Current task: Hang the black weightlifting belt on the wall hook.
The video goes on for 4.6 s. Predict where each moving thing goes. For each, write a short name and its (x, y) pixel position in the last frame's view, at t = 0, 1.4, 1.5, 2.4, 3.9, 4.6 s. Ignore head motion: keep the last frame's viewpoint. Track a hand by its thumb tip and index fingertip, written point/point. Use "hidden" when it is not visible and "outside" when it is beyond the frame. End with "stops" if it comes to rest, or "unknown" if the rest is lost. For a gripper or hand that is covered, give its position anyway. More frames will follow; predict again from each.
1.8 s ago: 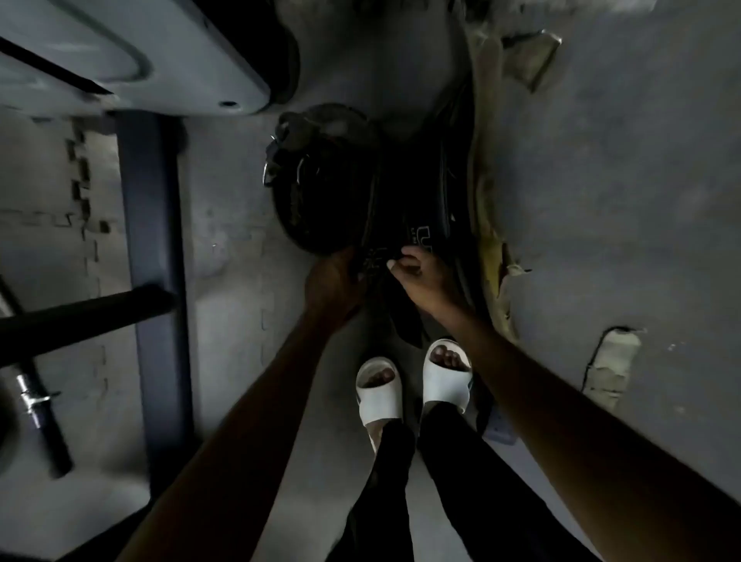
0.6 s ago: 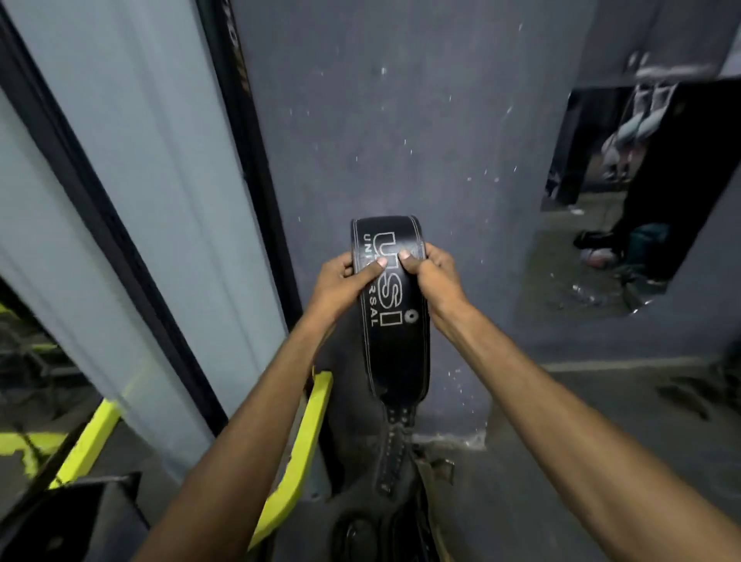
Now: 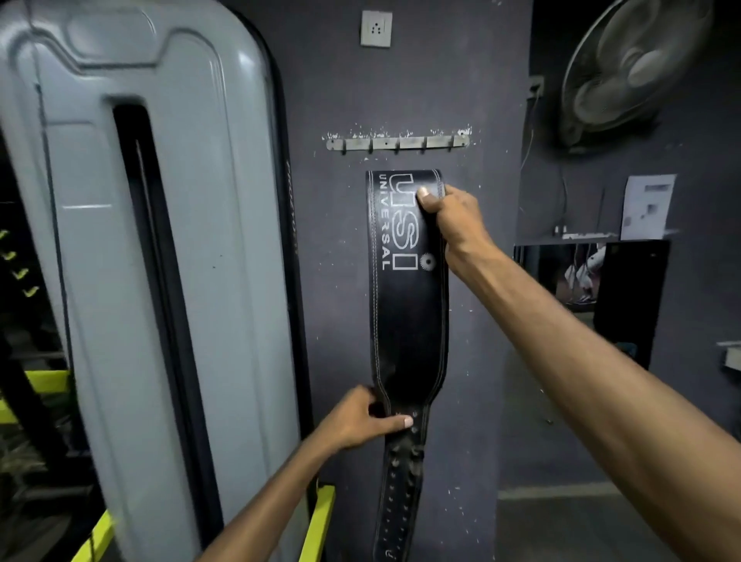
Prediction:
black USI weightlifting belt: (408, 278) (403, 276) (401, 284) (412, 348) (425, 316) (436, 275)
left hand: (412, 421)/(407, 406) (384, 205)/(387, 196) (382, 192)/(383, 200) (413, 155)/(403, 175) (411, 210)/(411, 212) (434, 183)/(431, 195)
right hand: (418, 200)/(413, 200) (419, 162)/(419, 179) (419, 171)/(415, 184) (436, 194)/(433, 185) (432, 181)/(425, 198) (446, 188)/(442, 190)

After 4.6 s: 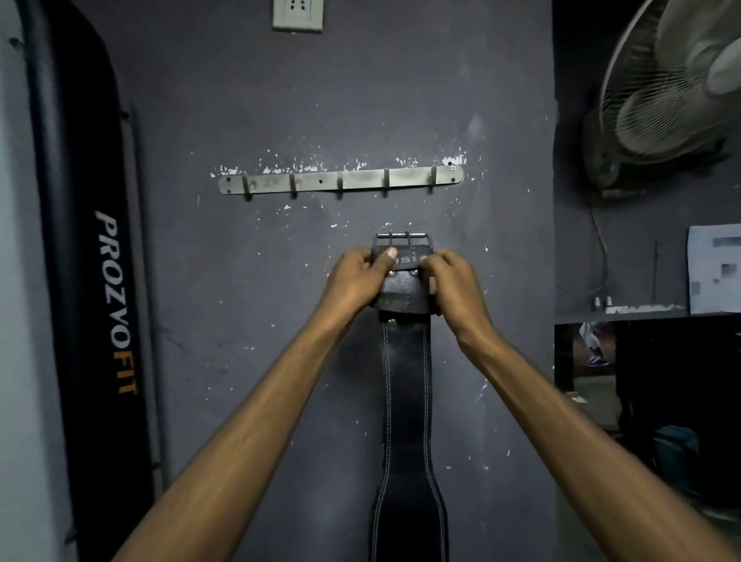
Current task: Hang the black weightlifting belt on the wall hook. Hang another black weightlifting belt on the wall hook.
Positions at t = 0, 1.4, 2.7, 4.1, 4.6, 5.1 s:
black USI weightlifting belt: (408, 452) (505, 401) hidden outside stops
black USI weightlifting belt: hidden hidden outside outside outside (422, 498)
left hand: (397, 247)/(394, 270) (424, 260)/(401, 243) outside outside outside (399, 353)/(410, 367)
right hand: (422, 257)/(415, 260) (453, 247)/(459, 249) outside outside (440, 524)/(435, 538) (430, 377)/(412, 382)

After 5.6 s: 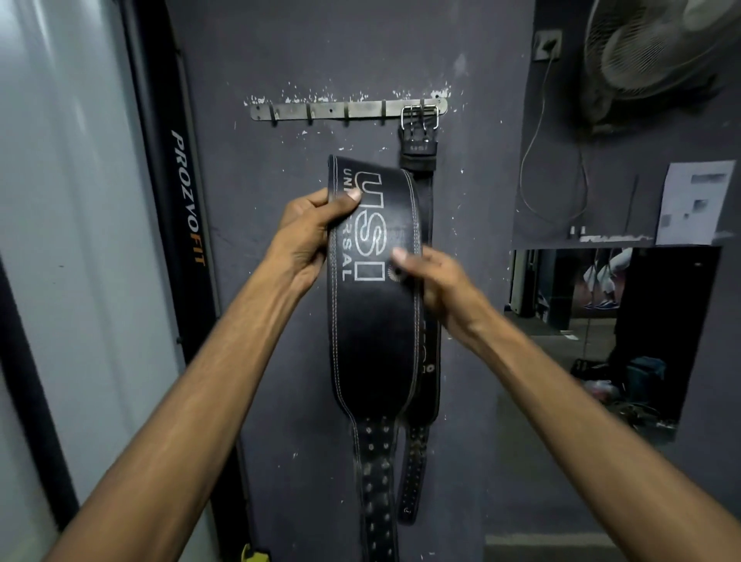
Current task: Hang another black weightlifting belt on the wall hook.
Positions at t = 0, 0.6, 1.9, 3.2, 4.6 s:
black USI weightlifting belt: (374, 284) (374, 330) (407, 410) (391, 353) (383, 297)
left hand: (362, 204)/(364, 204) (346, 157)/(345, 169) (389, 214)/(389, 241) (374, 196)/(359, 205) (371, 132)/(367, 136)
right hand: (384, 261)/(384, 268) (383, 206)/(383, 195) (397, 193)/(392, 194) (392, 196)/(394, 217) (394, 135)/(409, 102)

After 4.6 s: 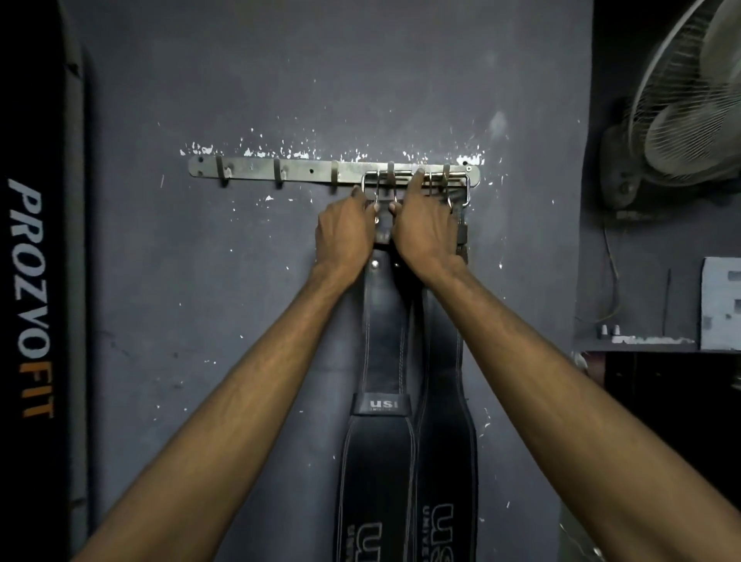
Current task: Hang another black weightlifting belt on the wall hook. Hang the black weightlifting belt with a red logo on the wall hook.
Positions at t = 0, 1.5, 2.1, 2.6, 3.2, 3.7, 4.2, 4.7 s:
left hand: (370, 202)/(363, 207) outside unknown
right hand: (405, 209)/(429, 165) outside unknown

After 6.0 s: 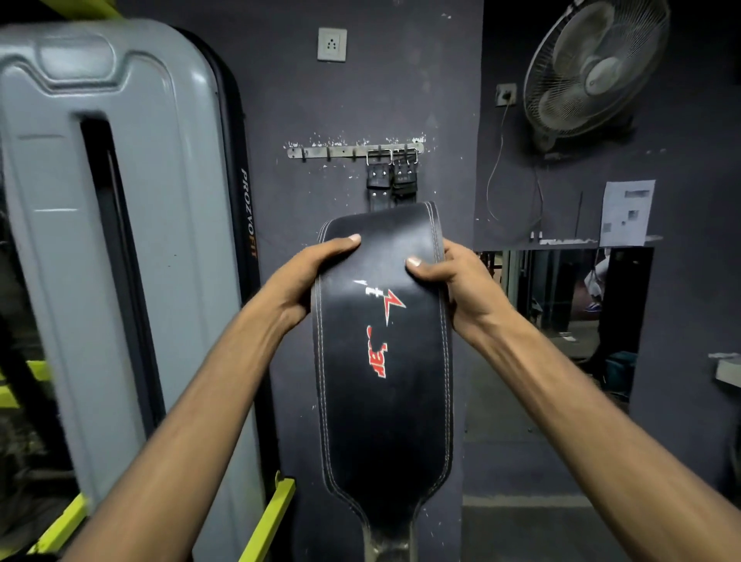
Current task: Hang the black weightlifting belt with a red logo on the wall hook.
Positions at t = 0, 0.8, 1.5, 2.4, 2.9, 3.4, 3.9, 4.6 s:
black weightlifting belt with red logo: (383, 353) (388, 398) (399, 428) (429, 396) (392, 362) (372, 309) (355, 267) (351, 278)
left hand: (362, 242)/(368, 254) (371, 228)/(378, 237) (401, 227)/(402, 251) (421, 241)/(422, 258) (374, 229)/(371, 225) (358, 197)/(348, 186) (353, 158)/(347, 153) (353, 176)/(345, 162)
right hand: (406, 271)/(401, 254) (420, 263)/(414, 244) (403, 281)/(393, 267) (437, 229)/(429, 244) (384, 225)/(398, 209) (368, 194)/(384, 176) (359, 156)/(370, 145) (356, 171)/(368, 153)

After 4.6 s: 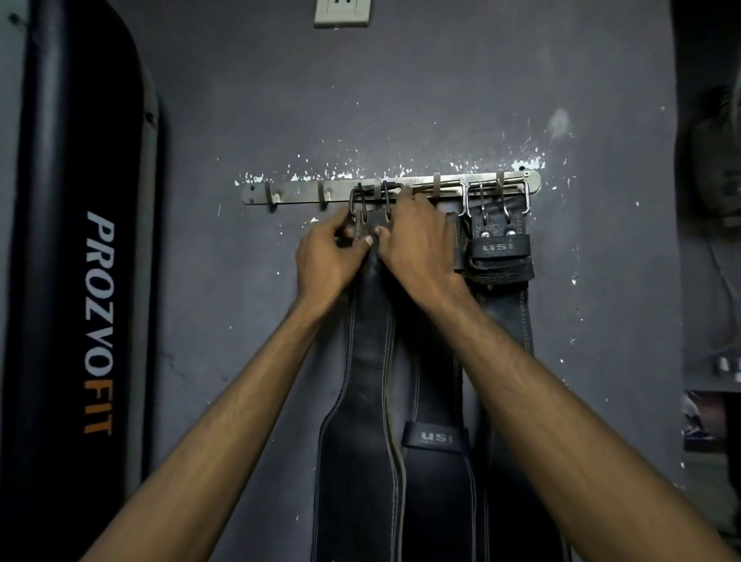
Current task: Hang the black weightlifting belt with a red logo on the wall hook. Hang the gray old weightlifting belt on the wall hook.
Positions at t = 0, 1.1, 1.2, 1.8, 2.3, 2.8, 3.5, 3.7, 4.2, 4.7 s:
black weightlifting belt with red logo: (359, 463) outside stops
left hand: (371, 237)/(356, 208) outside outside unknown
right hand: (380, 224)/(409, 185) outside outside unknown

